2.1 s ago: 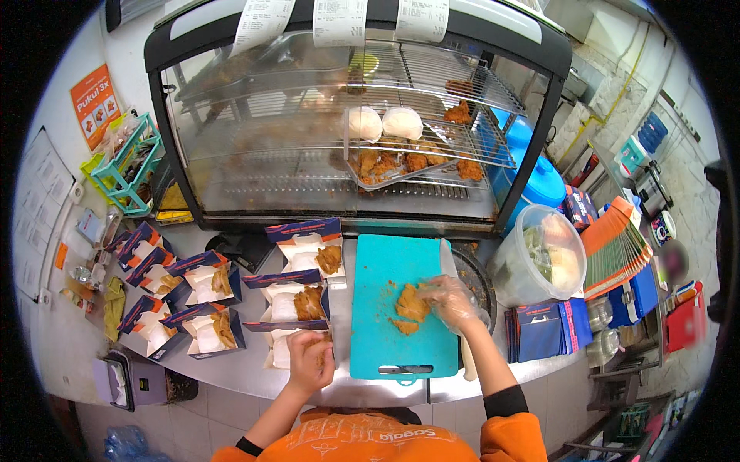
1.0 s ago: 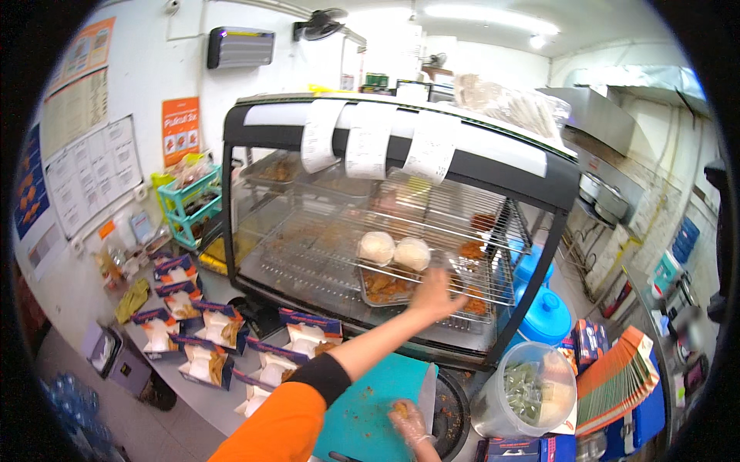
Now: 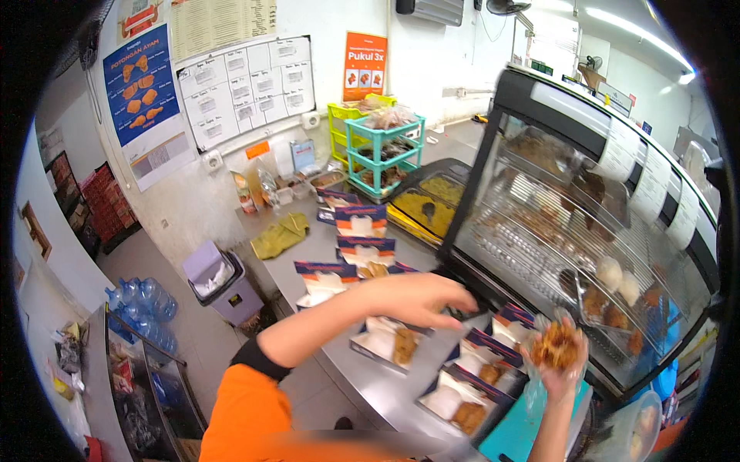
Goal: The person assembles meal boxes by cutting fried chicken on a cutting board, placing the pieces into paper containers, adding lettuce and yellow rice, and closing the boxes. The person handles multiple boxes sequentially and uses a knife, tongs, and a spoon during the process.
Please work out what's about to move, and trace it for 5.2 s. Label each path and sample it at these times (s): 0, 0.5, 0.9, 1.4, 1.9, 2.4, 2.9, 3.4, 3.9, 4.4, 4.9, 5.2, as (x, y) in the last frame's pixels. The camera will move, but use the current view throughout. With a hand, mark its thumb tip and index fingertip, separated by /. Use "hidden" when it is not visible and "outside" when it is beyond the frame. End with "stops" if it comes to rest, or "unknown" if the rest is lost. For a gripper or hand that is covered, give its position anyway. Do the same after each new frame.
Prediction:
chopped fried chicken pieces: (556, 345) (394, 187) (337, 188) (358, 222) (360, 230) (359, 226) (348, 212) hidden hidden hidden hidden hidden
navy and orange paper meal box: (336, 206) (336, 206) (337, 213) (349, 220) (350, 225) (349, 225) (343, 198) stops
left hand: (454, 329)/(470, 307) (313, 233)/(314, 230) (344, 216)/(350, 208) (340, 241)/(346, 227) (340, 242)/(353, 228) (334, 241)/(346, 228) (323, 213)/(329, 208) (332, 380)/(348, 389) outside outside outside/(610, 440) (651, 423)/(650, 404)
right hand: (578, 336)/(566, 318) (398, 176)/(396, 173) (331, 195)/(329, 193) (347, 225)/(364, 222) (356, 236)/(362, 232) (355, 230)/(358, 229) (366, 214)/(372, 210) outside outside (604, 450)/(612, 422) (652, 426)/(652, 419) (647, 428)/(651, 414)

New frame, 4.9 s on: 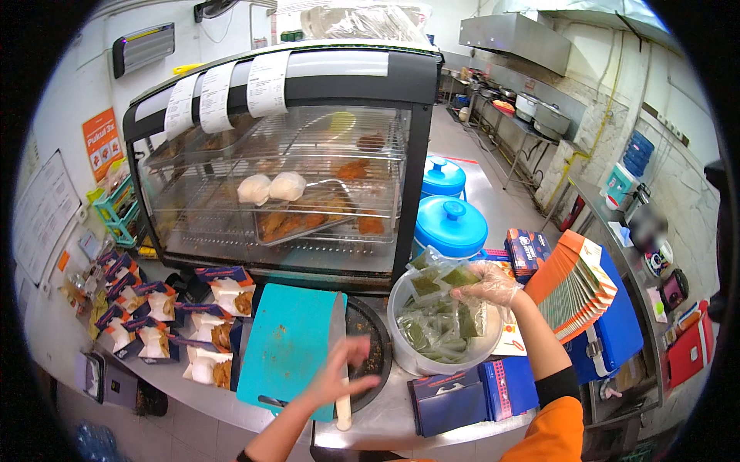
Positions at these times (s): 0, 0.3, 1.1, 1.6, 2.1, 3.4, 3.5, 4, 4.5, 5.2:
bunch of green sauce packets: (445, 275) (436, 277) (383, 263) (226, 292) (217, 323) (218, 355) (230, 358) hidden hidden hidden
green sauce packet: hidden hidden (261, 346) (166, 375) (165, 359) (156, 338) (163, 337) hidden hidden (154, 338)
left hand: (375, 385)/(367, 341) (445, 293)/(427, 272) (277, 363)/(265, 337) (175, 385)/(174, 374) (168, 368)/(172, 358) (154, 346)/(156, 344) (158, 346)/(160, 344) (157, 349)/(158, 341) (155, 355)/(154, 344) (182, 362)/(175, 351)
right hand: (455, 294)/(453, 284) (445, 301)/(441, 282) (391, 271)/(389, 258) (231, 292)/(227, 286) (223, 327)/(225, 322) (223, 363)/(217, 356) (231, 366)/(227, 362) (220, 381)/(218, 365) (448, 332)/(447, 320) (405, 291)/(409, 289)

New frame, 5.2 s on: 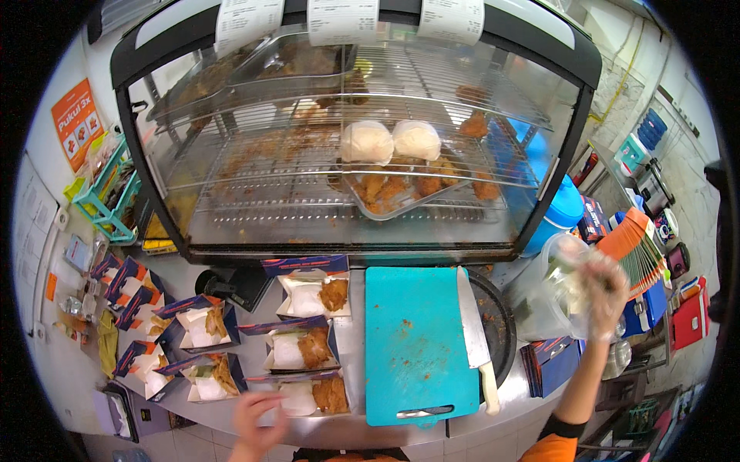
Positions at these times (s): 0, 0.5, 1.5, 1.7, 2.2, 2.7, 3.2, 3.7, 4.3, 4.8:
green sauce packet: (575, 281) (264, 383) (182, 317) (182, 317) (182, 317) (182, 317) (182, 317) (182, 317) hidden hidden
green sauce packet: hidden (270, 428) (169, 363) (160, 362) hidden hidden hidden hidden hidden hidden
bunch of green sauce packets: hidden hidden hidden hidden hidden hidden (583, 262) (266, 314) (102, 363) (106, 350)
left hand: (285, 412)/(275, 403) (280, 438)/(282, 431) (169, 367)/(171, 364) (161, 373)/(157, 359) (162, 374)/(155, 364) (175, 376)/(160, 366) (333, 397)/(333, 379) (225, 402)/(198, 324) (101, 366)/(100, 361) (104, 356)/(105, 350)
right hand: (586, 273)/(590, 271) (291, 391)/(284, 366) (212, 357)/(207, 337) (372, 349)/(375, 330) (557, 288)/(565, 263) (560, 285)/(564, 280) (599, 257)/(600, 257) (294, 306)/(289, 296) (144, 316)/(141, 312) (169, 322)/(171, 313)

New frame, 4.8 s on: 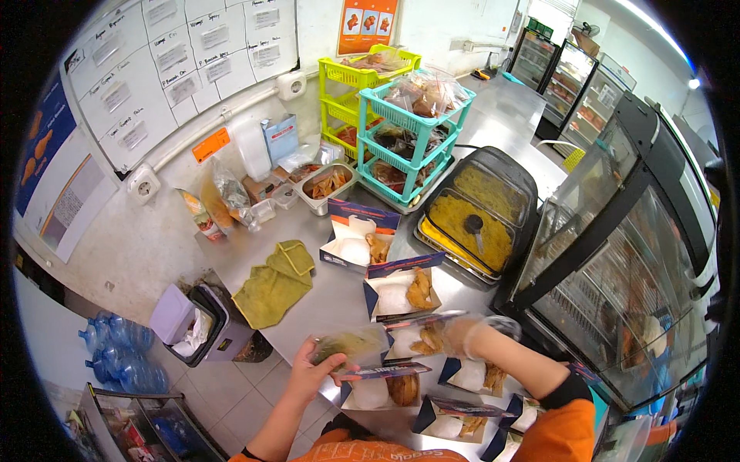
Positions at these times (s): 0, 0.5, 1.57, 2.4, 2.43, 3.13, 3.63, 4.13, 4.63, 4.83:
black mesh food cover: (480, 210) (480, 210) (480, 210) (481, 200) (483, 200) (503, 166) (500, 164) (505, 138) (503, 150) (495, 147)
bunch of green sauce packets: (345, 345) (374, 318) (355, 230) (355, 233) (355, 232) hidden hidden hidden hidden hidden
left hand: (343, 356)/(334, 338) (365, 316)/(362, 311) (337, 240)/(345, 229) (351, 257)/(361, 240) (344, 260)/(352, 243) (289, 285)/(290, 276) stops
right hand: (446, 348)/(441, 333) (415, 301)/(417, 301) (484, 278)/(486, 268) (493, 246)/(497, 261) (495, 247)/(497, 264) (525, 208)/(515, 213) (522, 213)/(518, 227) (543, 177)/(544, 176) (517, 187)/(511, 194) (501, 201)/(508, 209)

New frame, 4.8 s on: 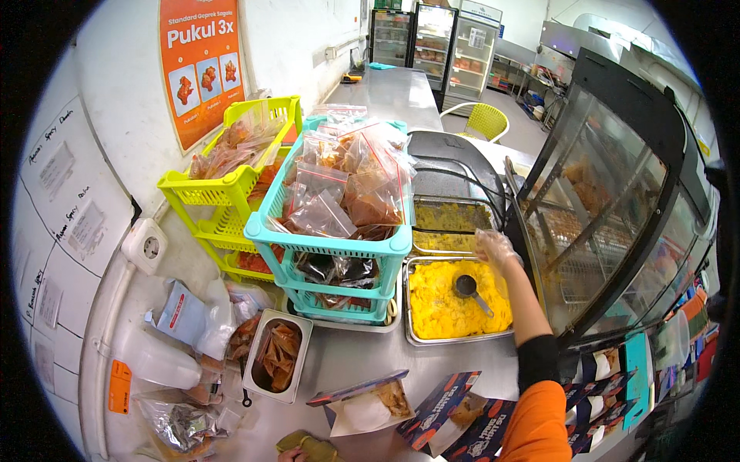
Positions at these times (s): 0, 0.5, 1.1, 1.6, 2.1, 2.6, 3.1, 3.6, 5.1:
small dark measuring scoop: (466, 286) (458, 286) (446, 279) (465, 288) (464, 280) (382, 401) (357, 400) (488, 289) (486, 303)
navy and orange paper meal box: (364, 404) (364, 404) (364, 404) (366, 404) (370, 395) (380, 383) (382, 384) (379, 391) (379, 391)
left hand: outside/(304, 455) outside/(306, 456) outside/(309, 456) (340, 415)/(319, 405) (336, 405)/(327, 398) (346, 393)/(344, 390) (350, 393)/(350, 392) (334, 423)/(322, 412) (337, 449)/(335, 444)
right hand: (474, 235)/(480, 235) (462, 285)/(470, 269) (441, 287)/(454, 265) (456, 258)/(457, 271) (452, 283)/(465, 290) (392, 399)/(399, 368) (378, 417)/(365, 378) (483, 299)/(497, 278) (480, 284)/(478, 300)

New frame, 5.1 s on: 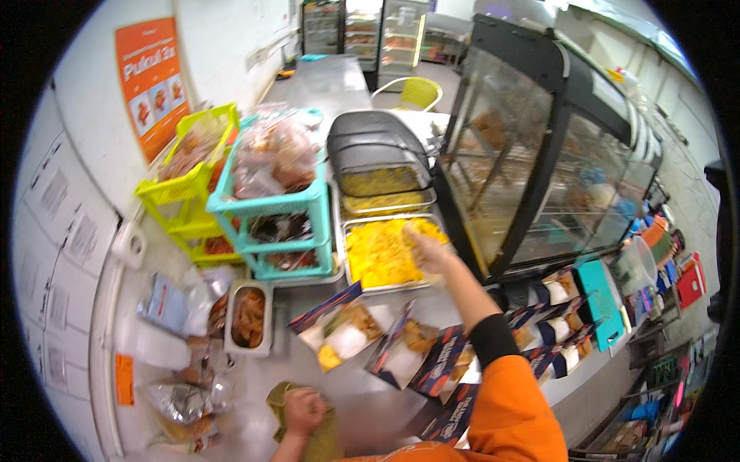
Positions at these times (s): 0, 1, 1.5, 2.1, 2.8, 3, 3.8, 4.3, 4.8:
small dark measuring scoop: (412, 240) (379, 368) (429, 269) (409, 245) (407, 235) (410, 235) (482, 338) (424, 382) (453, 369)
left hand: (320, 401)/(316, 396) (372, 400)/(378, 395) (363, 408)/(370, 399) (315, 420)/(310, 414) (315, 415)/(309, 410) (313, 414)/(309, 408) (420, 403)/(428, 398) (412, 415)/(421, 407) (411, 420)/(421, 410)
right hand: (407, 228)/(410, 243) (395, 389)/(381, 361) (426, 283)/(433, 269) (404, 258)/(420, 237) (401, 221)/(405, 234) (402, 229)/(415, 247) (475, 341)/(484, 357) (435, 399)/(428, 376) (449, 376)/(452, 361)

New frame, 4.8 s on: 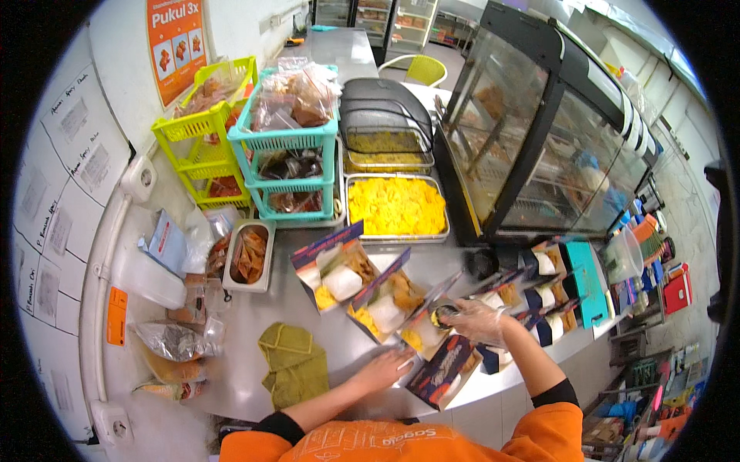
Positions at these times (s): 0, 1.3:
small dark measuring scoop: (445, 315) (395, 215)
left hand: (400, 372)/(410, 362) (312, 372)/(306, 364)
right hand: (442, 319)/(444, 309) (390, 225)/(404, 208)

